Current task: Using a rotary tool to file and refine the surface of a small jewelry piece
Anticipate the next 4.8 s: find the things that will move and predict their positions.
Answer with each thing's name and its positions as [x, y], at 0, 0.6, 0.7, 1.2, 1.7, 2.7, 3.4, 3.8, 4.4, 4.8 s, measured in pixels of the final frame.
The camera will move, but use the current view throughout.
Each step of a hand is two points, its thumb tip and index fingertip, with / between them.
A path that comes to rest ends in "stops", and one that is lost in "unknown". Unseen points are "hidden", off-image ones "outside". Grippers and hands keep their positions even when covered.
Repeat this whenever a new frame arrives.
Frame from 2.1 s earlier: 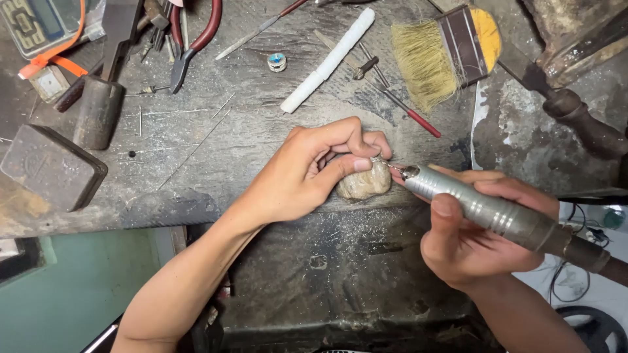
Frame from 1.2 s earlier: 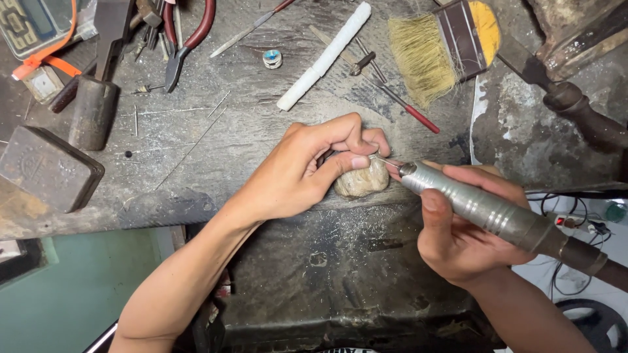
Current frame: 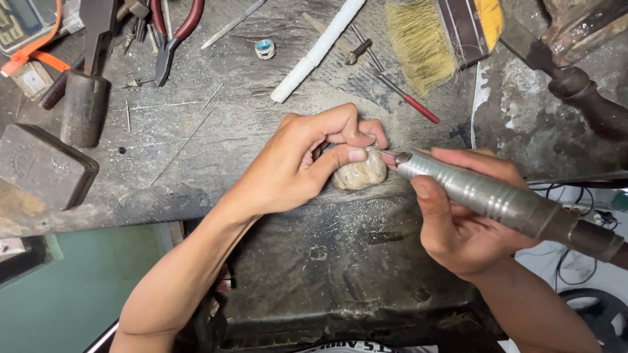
silver rotary tool handpiece: [496, 200] [520, 188] [522, 185] [502, 193] [500, 188] [492, 202] [494, 203] [494, 198] [484, 210] [487, 209]
left hand: [366, 147]/[348, 156] [360, 145]/[361, 148] [361, 146]/[359, 149] [366, 149]/[351, 157] [361, 148]/[348, 156] [369, 147]/[349, 155] [365, 147]/[352, 153] [366, 147]/[350, 153] [367, 147]/[349, 155] [367, 147]/[344, 156]
right hand: [420, 180]/[452, 153] [469, 176]/[483, 151] [479, 175]/[492, 147] [451, 183]/[466, 157] [435, 175]/[453, 151] [418, 181]/[448, 157] [430, 186]/[457, 159] [428, 183]/[456, 156] [409, 194]/[439, 159] [411, 189]/[440, 158]

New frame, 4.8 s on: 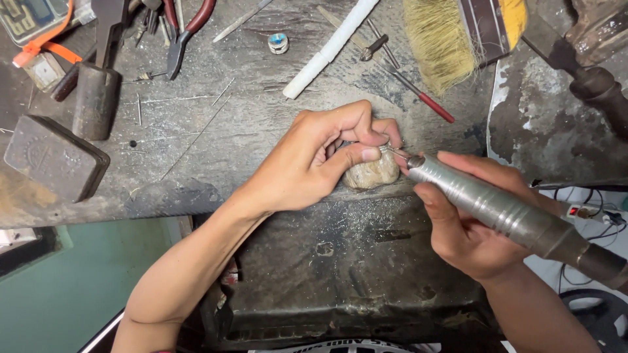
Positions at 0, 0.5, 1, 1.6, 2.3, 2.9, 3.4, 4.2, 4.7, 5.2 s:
silver rotary tool handpiece: [503, 213] [504, 211] [503, 211] [501, 214] [530, 209] [520, 208] [517, 197] [533, 151] [499, 47] [464, 34]
small silver ring: [385, 147] [385, 145] [385, 145] [386, 147] [381, 138] [370, 121] [369, 121] [377, 140] [366, 145] [360, 137]
left hand: [383, 148]/[360, 156] [381, 145]/[359, 153] [377, 146]/[363, 152] [380, 147]/[361, 156] [375, 145]/[391, 127] [361, 122]/[375, 104] [360, 119]/[372, 107] [370, 149]/[383, 104] [359, 151]/[368, 109] [354, 145]/[359, 110]
right hand: [425, 190]/[455, 159] [430, 192]/[455, 158] [429, 194]/[459, 159] [420, 192]/[447, 157] [470, 189]/[491, 157] [450, 192]/[470, 159] [454, 184]/[477, 150] [472, 141]/[489, 119] [430, 40]/[436, 26] [390, 29]/[402, 19]

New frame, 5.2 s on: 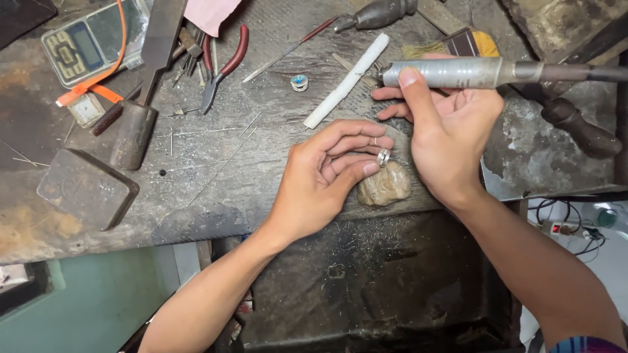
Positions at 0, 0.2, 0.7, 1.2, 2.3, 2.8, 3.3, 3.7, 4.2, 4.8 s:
silver rotary tool handpiece: [463, 73] [468, 77] [539, 184] [518, 201] [517, 205] [517, 205] [522, 205] [521, 199] [523, 197] [517, 193]
small silver ring: [383, 157] [385, 158] [398, 160] stops
left hand: [377, 164]/[381, 134] [376, 165]/[385, 142] [387, 169]/[395, 164] [391, 163]/[389, 170] [394, 167]/[393, 171] [392, 165]/[398, 166] [403, 171]/[398, 154] [410, 177]/[404, 162] [403, 169]/[409, 145] [396, 166]/[383, 167]
right hand: [404, 69]/[411, 62] [406, 74]/[422, 61] [498, 183]/[515, 160] [461, 191]/[487, 170] [460, 196]/[487, 172] [461, 196]/[486, 171] [468, 193]/[490, 174] [475, 188]/[487, 169] [475, 185]/[489, 165] [466, 180]/[478, 163]

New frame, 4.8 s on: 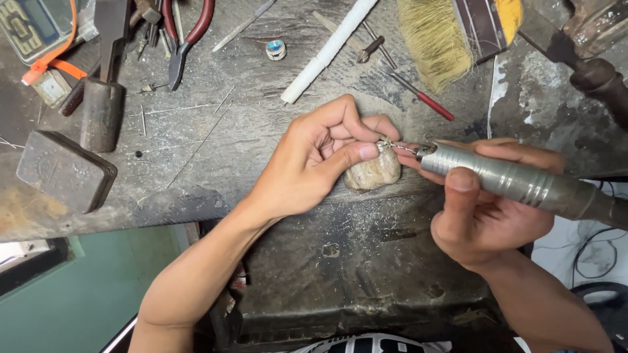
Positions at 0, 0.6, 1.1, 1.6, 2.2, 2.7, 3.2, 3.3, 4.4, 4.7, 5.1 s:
silver rotary tool handpiece: [516, 183] [515, 183] [512, 192] [513, 195] [513, 199] [514, 196] [517, 194] [517, 194] [521, 183] stops
right hand: [456, 167]/[475, 144] [456, 166]/[476, 146] [434, 169]/[463, 148] [431, 175]/[463, 149] [424, 176]/[456, 149] [426, 169]/[459, 143] [422, 164]/[459, 142] [420, 164]/[452, 142] [420, 162]/[445, 141] [423, 163]/[447, 142] [422, 163]/[450, 139]

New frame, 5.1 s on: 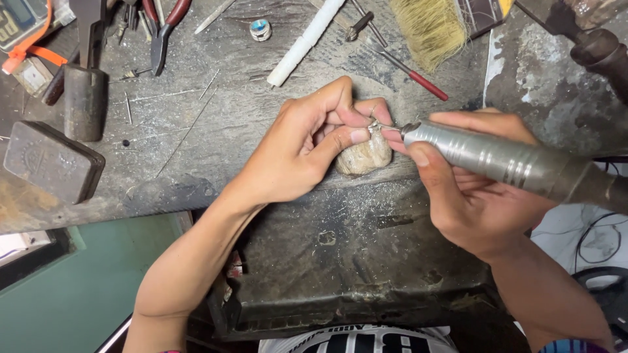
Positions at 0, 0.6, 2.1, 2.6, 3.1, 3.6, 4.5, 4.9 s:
silver rotary tool handpiece: [510, 163] [516, 45] [506, 168] [504, 153] [504, 152] [507, 149] [517, 162] [505, 161]
right hand: [411, 144]/[440, 117] [419, 32]/[438, 14] [426, 150]/[455, 121] [405, 143]/[434, 116] [399, 139]/[431, 117] [404, 137]/[432, 116] [447, 150]/[480, 115] [428, 146]/[466, 120]

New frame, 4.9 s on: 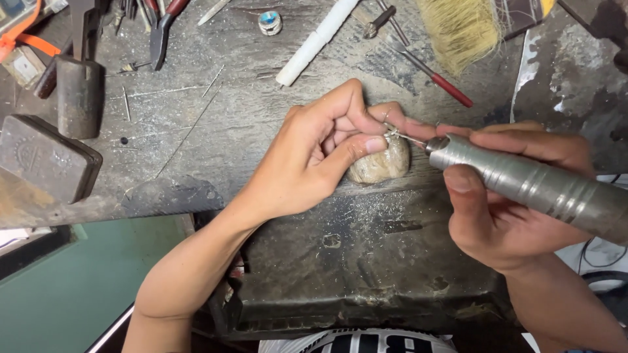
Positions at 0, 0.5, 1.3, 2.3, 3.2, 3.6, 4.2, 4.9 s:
silver rotary tool handpiece: [538, 186] [533, 178] [532, 188] [525, 203] [534, 191] [531, 191] [531, 186] [530, 194]
right hand: [450, 163]/[495, 137] [426, 159]/[463, 131] [424, 162]/[466, 131] [425, 168]/[463, 137] [436, 160]/[463, 134] [425, 156]/[464, 134] [426, 155]/[462, 129] [426, 161]/[465, 139]

